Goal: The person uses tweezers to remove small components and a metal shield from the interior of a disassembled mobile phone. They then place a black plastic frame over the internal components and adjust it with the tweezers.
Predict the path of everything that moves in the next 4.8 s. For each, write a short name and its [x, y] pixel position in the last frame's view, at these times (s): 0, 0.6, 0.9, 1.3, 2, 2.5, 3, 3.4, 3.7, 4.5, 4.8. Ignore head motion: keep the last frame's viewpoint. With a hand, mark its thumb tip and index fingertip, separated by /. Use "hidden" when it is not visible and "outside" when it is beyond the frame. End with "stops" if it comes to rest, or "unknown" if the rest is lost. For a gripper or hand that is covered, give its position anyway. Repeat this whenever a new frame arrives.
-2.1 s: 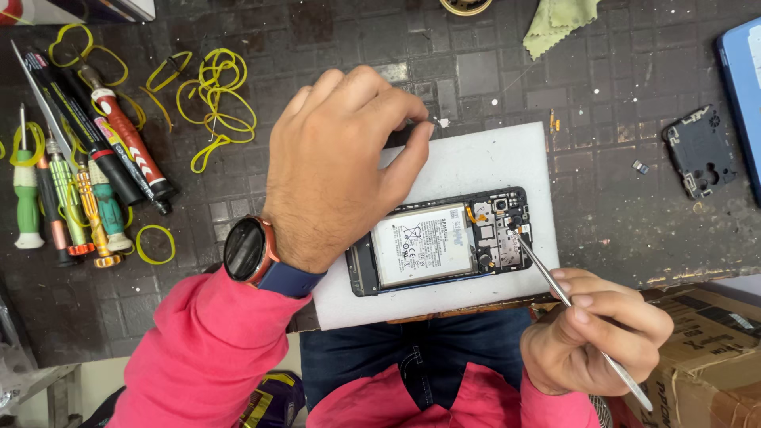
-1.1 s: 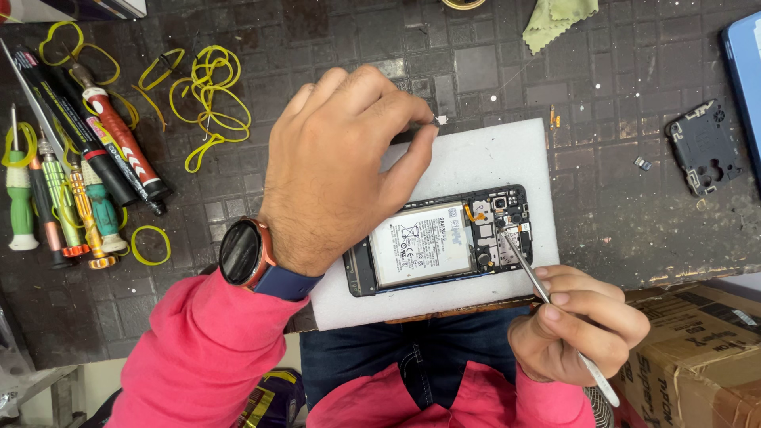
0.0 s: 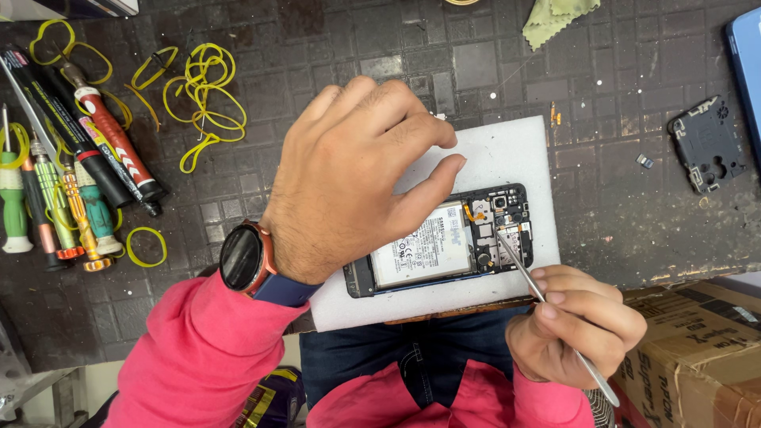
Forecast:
metal tweezers: [555, 317] [556, 324] [556, 325] [551, 321] [544, 330] [663, 260] [637, 283] [637, 284] [628, 291] [610, 294] [603, 290]
tiny black camera module: [498, 228] [503, 229] [505, 229] [505, 223] [499, 233] hidden hidden hidden [516, 235] [507, 231] [503, 229]
tiny dark component with metal connector: hidden hidden hidden hidden hidden hidden [418, 105] [411, 85] [406, 73] [393, 38] [393, 38]
left hand: [450, 161]/[441, 145] [452, 160]/[440, 145] [452, 160]/[439, 145] [451, 156]/[439, 144] [452, 156]/[433, 146] [416, 114]/[409, 107] [424, 114]/[413, 99] [433, 130]/[424, 83] [430, 114]/[396, 31] [426, 112]/[404, 69] [428, 109]/[405, 59]
right hand: [544, 305]/[555, 304] [539, 316]/[555, 315] [536, 317]/[555, 317] [528, 309]/[548, 312] [524, 310]/[543, 318] [654, 274]/[681, 273] [608, 273]/[639, 278] [605, 272]/[637, 279] [589, 272]/[622, 281] [578, 269]/[611, 284] [573, 263]/[600, 282]

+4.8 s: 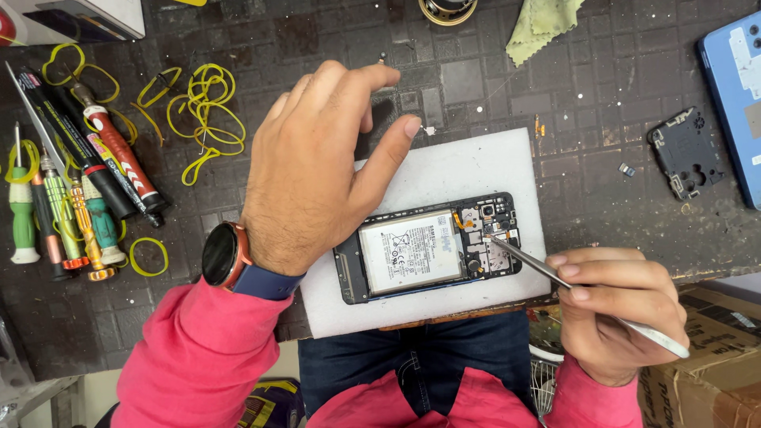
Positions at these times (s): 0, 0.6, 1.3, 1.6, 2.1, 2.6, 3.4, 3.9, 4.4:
metal tweezers: [587, 295] [588, 298] [638, 289] [590, 335] [530, 335] [516, 327] [520, 323] [546, 329] [553, 324]
tiny black camera module: [491, 238] [490, 238] [538, 216] [513, 249] [485, 238] [487, 230] stops
left hand: [413, 126]/[390, 80] [414, 128]/[391, 83] [422, 141]/[402, 103] [424, 143]/[406, 111] [451, 207]/[440, 192] stops
right hand: [558, 270]/[585, 288] [565, 267]/[593, 288] [618, 275]/[647, 284] [575, 315]/[607, 324] [517, 310]/[536, 327] [504, 302]/[516, 318] [505, 296]/[518, 315] [538, 305]/[557, 313] [537, 305]/[563, 310]

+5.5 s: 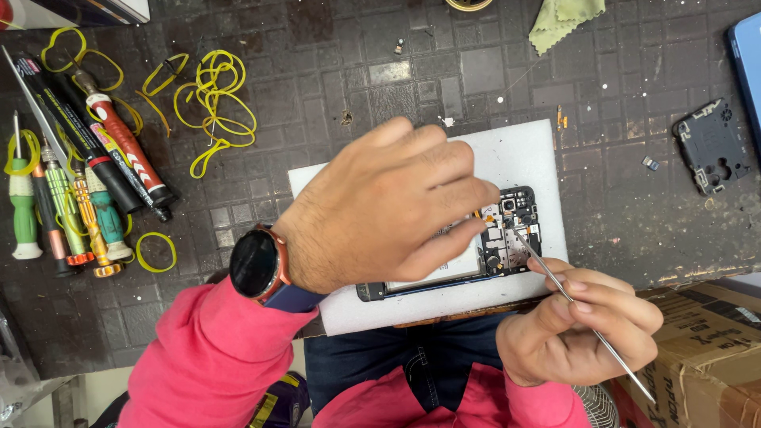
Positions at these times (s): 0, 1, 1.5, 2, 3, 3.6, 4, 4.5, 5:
metal tweezers: [584, 316] [583, 313] [597, 312] [613, 307] [640, 279] [650, 284] [713, 234] [727, 200] [727, 198]
left hand: [476, 230]/[480, 201] [476, 264]/[489, 231] [478, 263]/[491, 229] [479, 260]/[483, 233] [481, 259]/[475, 236] [484, 262]/[478, 240] [486, 264]/[481, 242] [487, 255]/[487, 235] [500, 243]/[489, 222]
right hand: [568, 297]/[592, 302] [575, 295]/[599, 302] [589, 291]/[608, 296] [601, 289]/[618, 296] [616, 270]/[639, 269] [636, 279]/[654, 278] [718, 250]/[720, 239] [755, 225]/[740, 206] [754, 223]/[734, 205]

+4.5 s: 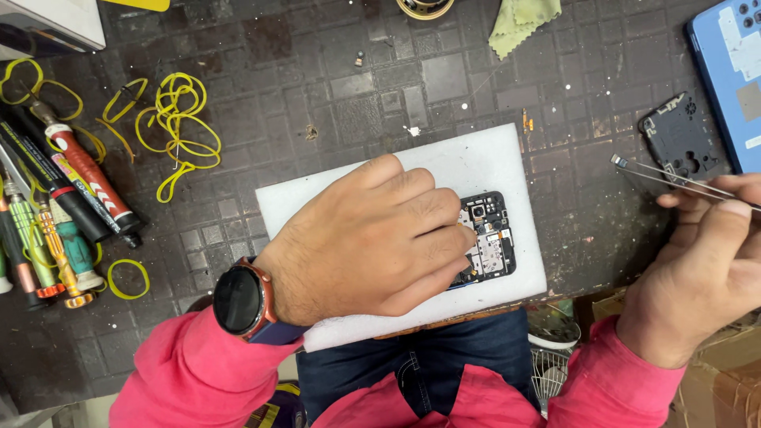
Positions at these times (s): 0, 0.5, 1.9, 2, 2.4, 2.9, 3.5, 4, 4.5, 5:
metal tweezers: [702, 190] [702, 188] [696, 187] [695, 186] [694, 181] [692, 177] [654, 181] [587, 158] [594, 138] [625, 172]
small camera module with silver connector: [620, 160] [621, 165] [616, 164] [616, 164] [618, 162] [619, 160] [558, 200] [480, 210] stops
left hand: [458, 265]/[456, 244] [468, 253]/[456, 232] [463, 229]/[455, 214] [464, 230]/[455, 212] [466, 231]/[453, 214] [466, 229]/[454, 215] [462, 225]/[452, 206] [457, 217]/[441, 195] [454, 210]/[439, 192] [450, 214]/[431, 197]
right hand: [731, 214]/[715, 196] [730, 213]/[709, 195] [726, 219]/[708, 205] [729, 219]/[710, 203] [728, 211]/[702, 198] [723, 209]/[696, 197] [700, 168]/[684, 186] [575, 152]/[596, 155] [601, 124]/[611, 137] [642, 175]/[634, 169]

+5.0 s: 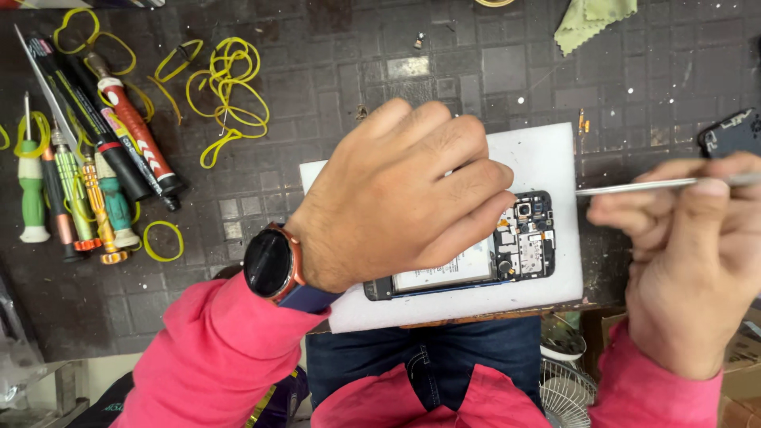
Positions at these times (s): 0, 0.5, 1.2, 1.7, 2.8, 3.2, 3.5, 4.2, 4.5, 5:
metal tweezers: [684, 183] [667, 212] [673, 218] [672, 216] [676, 218] [681, 219] [685, 219] [674, 207] [671, 214] [673, 226]
left hand: [513, 203]/[496, 183] [508, 203]/[485, 185] [506, 204]/[484, 190] [507, 207]/[481, 192] [508, 208]/[482, 192] [509, 203]/[484, 193] [507, 203]/[487, 195] [512, 229]/[527, 190] [512, 234]/[527, 191] [511, 237]/[517, 191]
right hand: [703, 187]/[694, 181] [639, 196]/[679, 202] [627, 199]/[675, 210] [630, 196]/[675, 208] [637, 199]/[686, 209] [634, 203]/[684, 208] [647, 202]/[694, 203] [637, 198]/[683, 199] [616, 205]/[674, 209] [613, 207]/[673, 216]

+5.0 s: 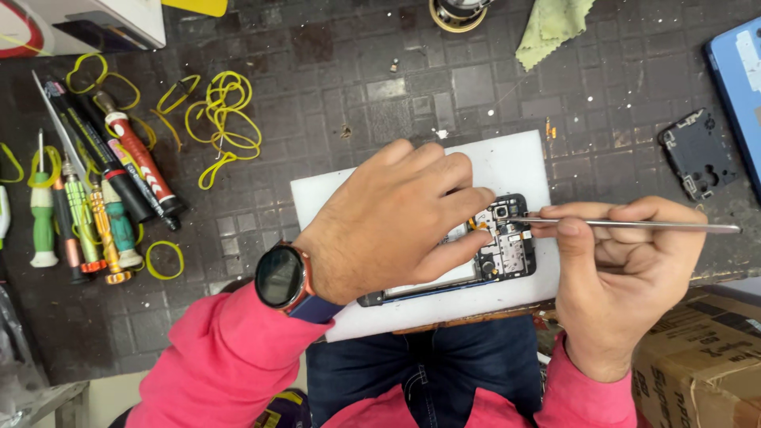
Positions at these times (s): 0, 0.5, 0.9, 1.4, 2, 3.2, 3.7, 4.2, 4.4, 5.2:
metal tweezers: [623, 224] [622, 226] [631, 257] [623, 261] [630, 256] [638, 265] [646, 263] [644, 259] [644, 245] [638, 236]
left hand: [483, 243]/[484, 202] [481, 239]/[477, 206] [476, 243]/[477, 203] [499, 234]/[485, 197] [494, 233]/[483, 198] [493, 231]/[483, 199] [487, 232]/[475, 198] stops
right hand: [571, 212]/[622, 215] [572, 217]/[623, 224] [595, 238]/[640, 245] [583, 239]/[636, 251] [586, 234]/[637, 245] [598, 240]/[651, 250] [610, 242]/[659, 252] [606, 236]/[657, 244] [607, 230]/[652, 232] [606, 223]/[642, 227]

